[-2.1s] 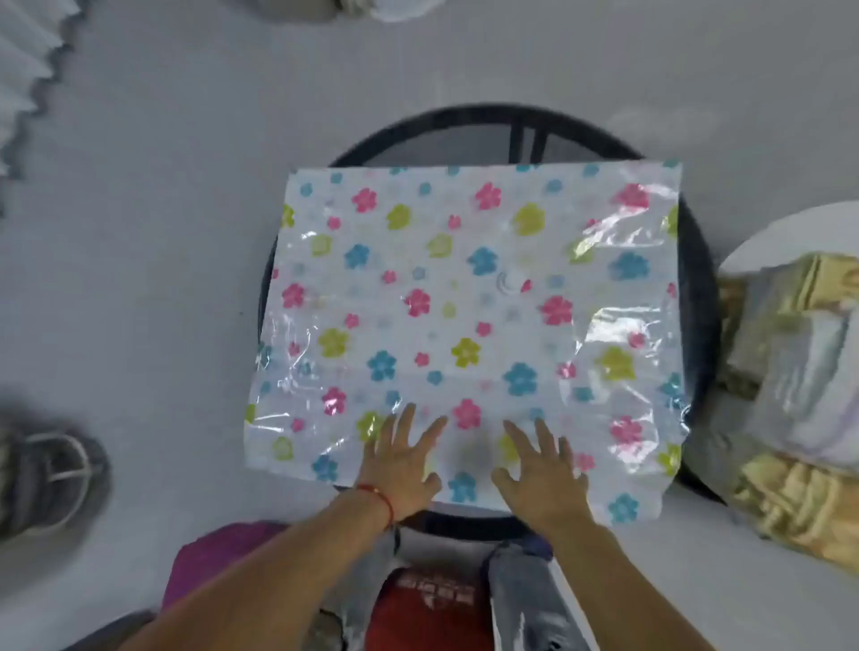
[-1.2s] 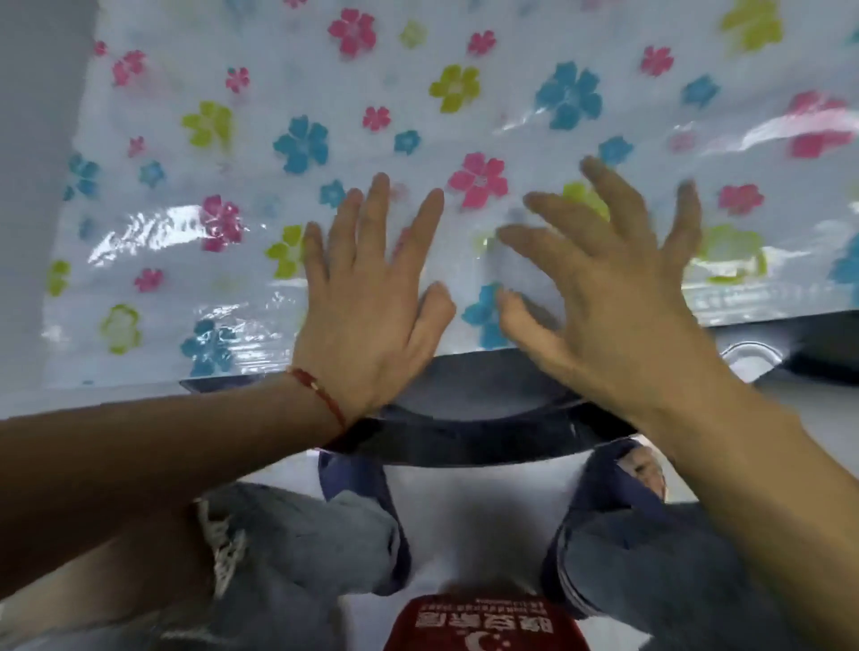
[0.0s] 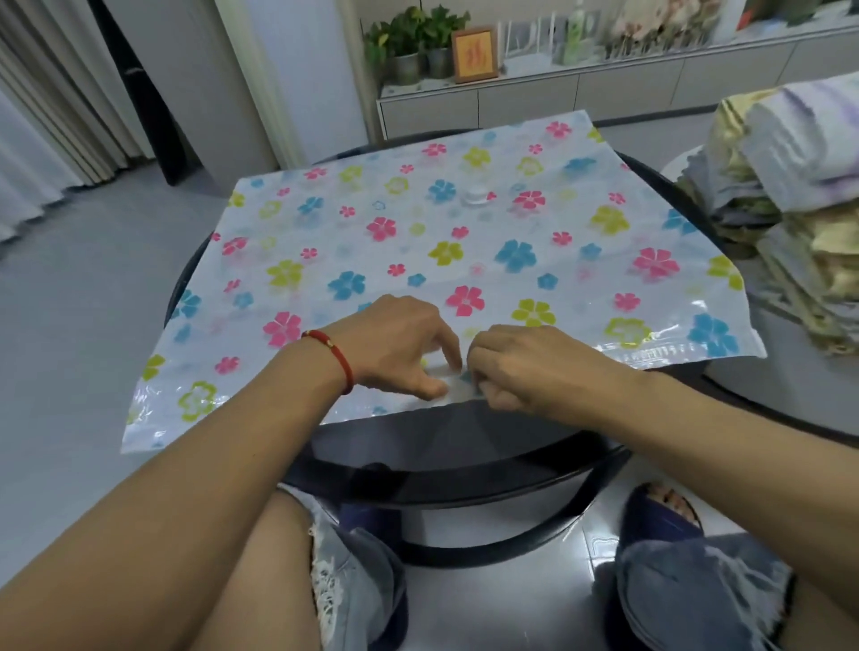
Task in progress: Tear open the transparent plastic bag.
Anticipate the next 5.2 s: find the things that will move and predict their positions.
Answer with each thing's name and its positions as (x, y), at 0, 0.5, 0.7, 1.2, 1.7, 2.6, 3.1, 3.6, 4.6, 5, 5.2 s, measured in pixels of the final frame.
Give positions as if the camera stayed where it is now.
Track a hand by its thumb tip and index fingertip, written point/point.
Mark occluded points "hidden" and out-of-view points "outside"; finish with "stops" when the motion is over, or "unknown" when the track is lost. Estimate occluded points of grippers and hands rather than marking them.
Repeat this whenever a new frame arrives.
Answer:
flower-print plastic bag: (443, 255) (442, 255) (444, 253) (432, 245) (433, 247) (432, 253) (427, 242) (417, 239) (417, 241) (412, 247) (414, 248)
left hand: (449, 385)/(456, 366) (460, 394)/(453, 374) (464, 363)/(452, 379) (473, 325)/(471, 336) (468, 331)/(470, 328) (452, 360)/(445, 376) (442, 281)/(440, 297) (417, 296)/(456, 284) (500, 312)/(474, 246) (495, 313)/(463, 246) (490, 312)/(456, 251)
right hand: (487, 377)/(481, 373) (481, 381)/(482, 378) (492, 356)/(498, 359) (489, 318)/(486, 350) (482, 323)/(481, 346) (490, 348)/(475, 367) (489, 366)/(516, 401) (499, 389)/(472, 338) (566, 340)/(591, 283) (593, 313)/(619, 268) (613, 293)/(641, 245)

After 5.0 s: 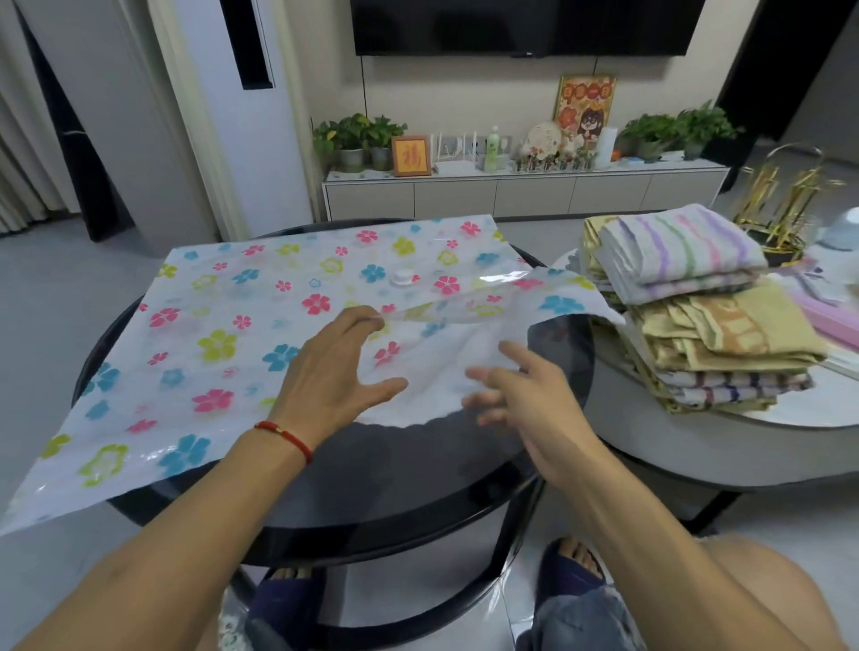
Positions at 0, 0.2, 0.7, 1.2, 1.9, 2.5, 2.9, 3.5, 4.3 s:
left hand: (406, 380)/(381, 323) (401, 379)/(375, 327) (391, 378)/(364, 310) (385, 395)/(376, 324) (275, 361)/(299, 343) (223, 365)/(254, 354) (258, 423)/(284, 373) (185, 450)/(248, 362) (169, 351)/(217, 302)
right hand: (483, 381)/(506, 344) (495, 365)/(519, 327) (504, 379)/(512, 336) (505, 382)/(507, 353) (429, 448)/(410, 436) (352, 475)/(339, 487) (312, 461)/(286, 445) (282, 487)/(238, 472) (352, 440)/(359, 400)

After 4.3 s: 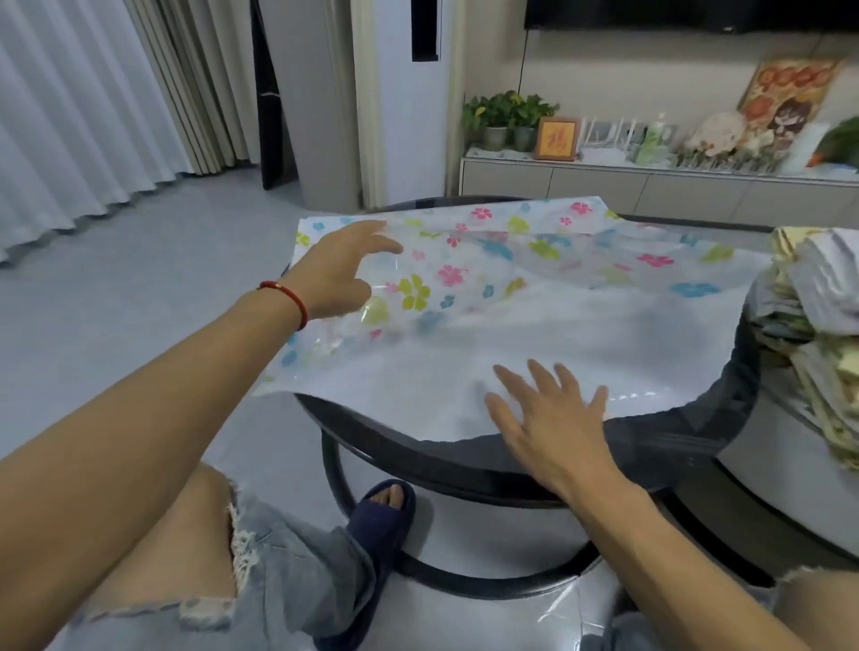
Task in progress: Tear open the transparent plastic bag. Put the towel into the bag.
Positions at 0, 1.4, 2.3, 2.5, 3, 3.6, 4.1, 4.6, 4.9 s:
flower-print plastic bag: (503, 295) (523, 289) (519, 294) (524, 279) (498, 288) (532, 296) (493, 298) (516, 296) (509, 287)
white towel with pastel stripes: (829, 275) outside (585, 286) (593, 247) (586, 262) stops
blue striped towel: hidden hidden outside outside outside outside outside (549, 260) (499, 272)
left hand: (357, 283)/(399, 249) (619, 284)/(617, 216) (595, 248)/(627, 166) (589, 245)/(633, 167) (613, 257)/(640, 204) (618, 271)/(638, 244) (566, 325)/(563, 282) (545, 274)/(588, 173) (532, 265)/(572, 160)
right hand: (492, 396)/(499, 363) outside (620, 261)/(610, 245) (600, 289)/(597, 278) (811, 301)/(790, 309) outside outside (579, 243)/(560, 230) (493, 269)/(522, 257)

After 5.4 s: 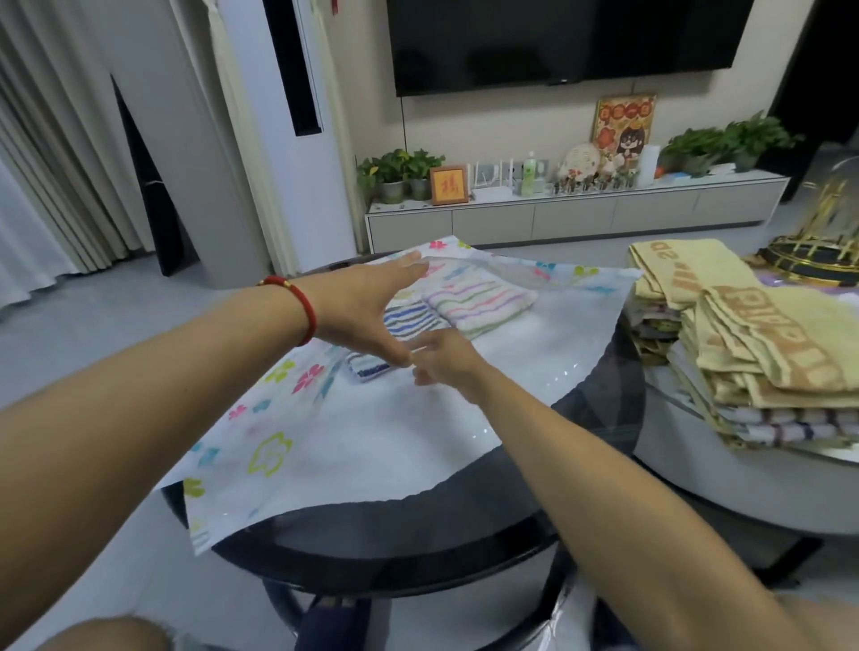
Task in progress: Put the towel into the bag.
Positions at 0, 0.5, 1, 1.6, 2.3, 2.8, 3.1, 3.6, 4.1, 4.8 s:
flower-print plastic bag: (389, 369) (395, 371) (406, 379) (376, 383) (385, 353) (385, 365) (393, 371) (396, 378) (395, 371) (421, 384)
yellow towel with orange lettering: (781, 338) (781, 338) (780, 348) (571, 436) (302, 367) (262, 402) (267, 408) (281, 402) stops
yellow towel with orange lettering: hidden outside outside outside outside outside outside outside (793, 359) (793, 373)
left hand: (414, 359)/(431, 258) (487, 355)/(484, 271) (470, 363)/(474, 302) (394, 403)/(401, 303) (339, 369)/(361, 237) (324, 394)/(359, 275) (343, 404)/(363, 284) (375, 397)/(397, 309) (487, 395)/(506, 342) (507, 325)/(520, 251)
right hand: (417, 356)/(410, 343) (802, 352)/(779, 337) (807, 360)/(790, 316) (591, 390)/(550, 355) (299, 375)/(315, 341) (259, 435)/(261, 397) (313, 433)/(277, 411) (440, 437)/(399, 419) (798, 356)/(793, 345) (784, 345)/(759, 312)

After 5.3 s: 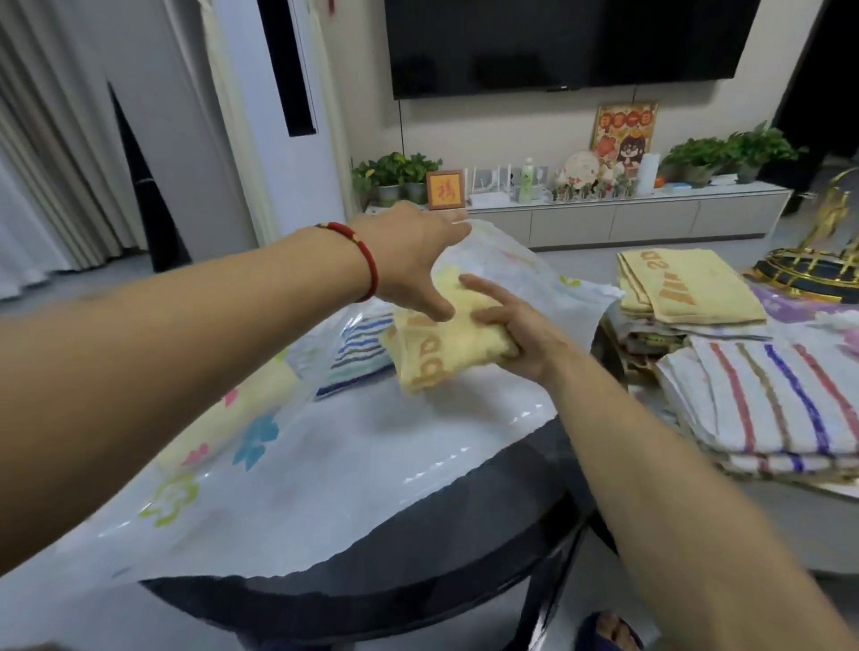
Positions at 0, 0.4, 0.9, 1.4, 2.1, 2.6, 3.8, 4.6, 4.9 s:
flower-print plastic bag: (349, 396) (339, 385) (370, 387) (368, 387) (330, 402) (344, 384) (382, 390) (326, 390) (321, 386)
yellow towel with orange lettering: (450, 336) (466, 304) stops
white towel with red and blue stripes: (772, 400) (772, 400) (772, 400) (757, 402) (478, 425) (346, 340) hidden (352, 346) (352, 346)
yellow towel with orange lettering: hidden hidden hidden hidden (758, 420) (758, 420) (754, 404) (502, 448) (357, 404)
left hand: (453, 314)/(465, 232) (451, 317)/(467, 232) (477, 358)/(491, 276) (449, 375)/(460, 303) (388, 325)/(416, 234) (375, 310)/(403, 219) (468, 368)/(497, 305) (327, 333)/(348, 240) (262, 350)/(330, 231)
right hand: (474, 320)/(457, 284) (482, 333)/(476, 313) (761, 370)/(757, 374) (770, 408)/(795, 375) (500, 382)/(473, 345) (355, 355)/(364, 322) (763, 416)/(764, 381) (544, 380)/(501, 345) (402, 374)/(371, 333)

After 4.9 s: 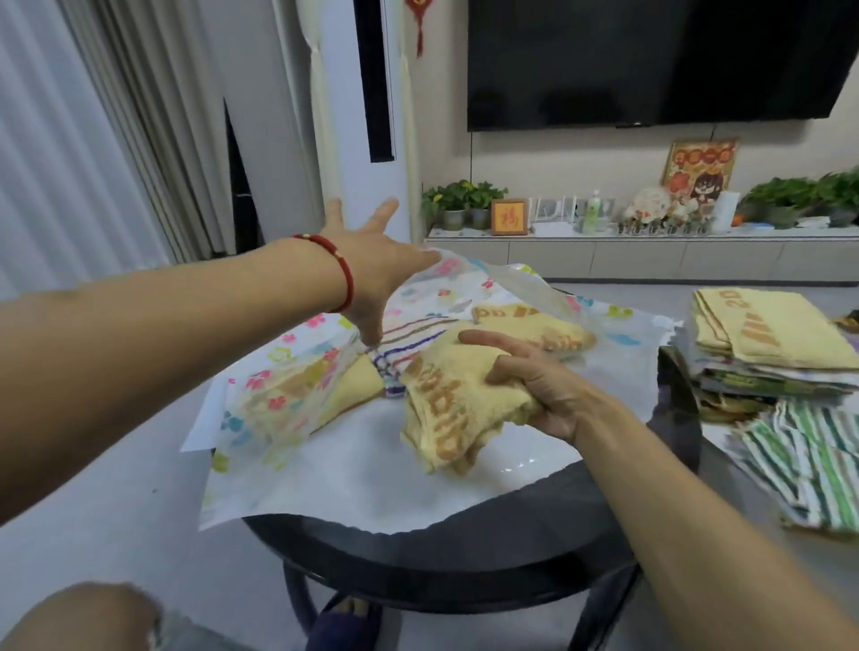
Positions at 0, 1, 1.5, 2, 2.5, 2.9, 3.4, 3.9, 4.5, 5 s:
flower-print plastic bag: (416, 383) (418, 376) (427, 383) (473, 385) (451, 386) (438, 386) (433, 401) (429, 401) (459, 399) (421, 402)
yellow towel with orange lettering: (463, 396) (333, 357) stops
green striped towel: (805, 463) (805, 463) (805, 463) (852, 453) outside (581, 374) (573, 362) (561, 360) (567, 368) (567, 368)
yellow towel with orange lettering: hidden hidden hidden hidden outside outside outside outside (843, 486) (830, 466)
left hand: (372, 346)/(435, 251) (419, 359)/(445, 252) (523, 380)/(550, 314) (568, 357)/(586, 278) (553, 334)/(572, 257) (552, 328)/(565, 250) (538, 363)/(572, 285) (547, 371)/(572, 285) (571, 384)/(595, 318) (503, 380)/(517, 331)
right hand: (485, 381)/(460, 342) (429, 405)/(415, 373) (776, 432)/(773, 436) outside (846, 433)/(798, 411) (597, 378)/(586, 357) (537, 384)/(555, 364) (596, 380)/(598, 371) outside (831, 447)/(818, 407)

